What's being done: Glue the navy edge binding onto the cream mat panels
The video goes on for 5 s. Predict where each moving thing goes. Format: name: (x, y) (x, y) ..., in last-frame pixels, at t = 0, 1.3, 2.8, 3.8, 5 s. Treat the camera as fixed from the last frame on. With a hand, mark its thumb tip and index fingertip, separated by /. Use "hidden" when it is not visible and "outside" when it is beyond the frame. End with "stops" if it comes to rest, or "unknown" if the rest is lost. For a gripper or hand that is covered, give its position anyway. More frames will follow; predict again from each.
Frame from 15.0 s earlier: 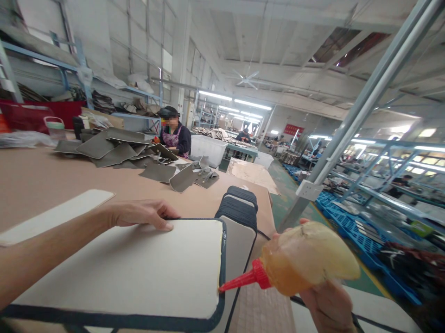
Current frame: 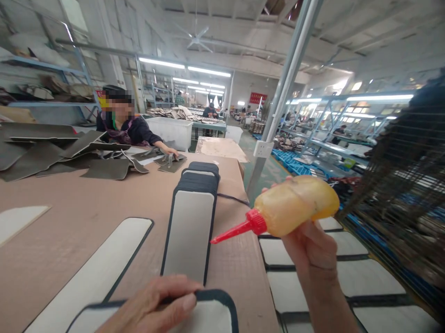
glue bottle with red nozzle: (292, 206) (237, 190) (234, 191) (228, 196) (244, 192)
cream mat panel with navy edging: (163, 319) (91, 238) (86, 248) (84, 244) (137, 223)
left hand: (197, 288)/(203, 300) (153, 222)/(152, 230) (157, 190)/(147, 205) (151, 185)/(147, 200) (146, 180)/(153, 190)
right hand: (306, 213)/(301, 185) (239, 189)/(247, 160) (236, 190)/(240, 165) (230, 190)/(233, 165) (241, 196)/(261, 176)

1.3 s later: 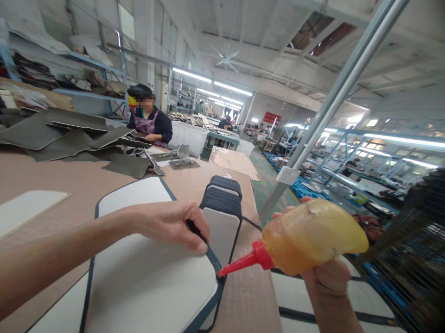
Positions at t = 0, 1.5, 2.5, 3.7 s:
glue bottle with red nozzle: (307, 238) (299, 236) (298, 244) (293, 231)
cream mat panel with navy edging: (146, 264) (135, 272) (127, 264) (171, 241)
left hand: (209, 256)/(201, 262) (206, 214)/(188, 225) (198, 205)/(185, 217) (187, 196)/(187, 204)
right hand: (321, 244)/(314, 203) (312, 241)/(299, 204) (313, 244)/(295, 204) (295, 238)/(311, 215)

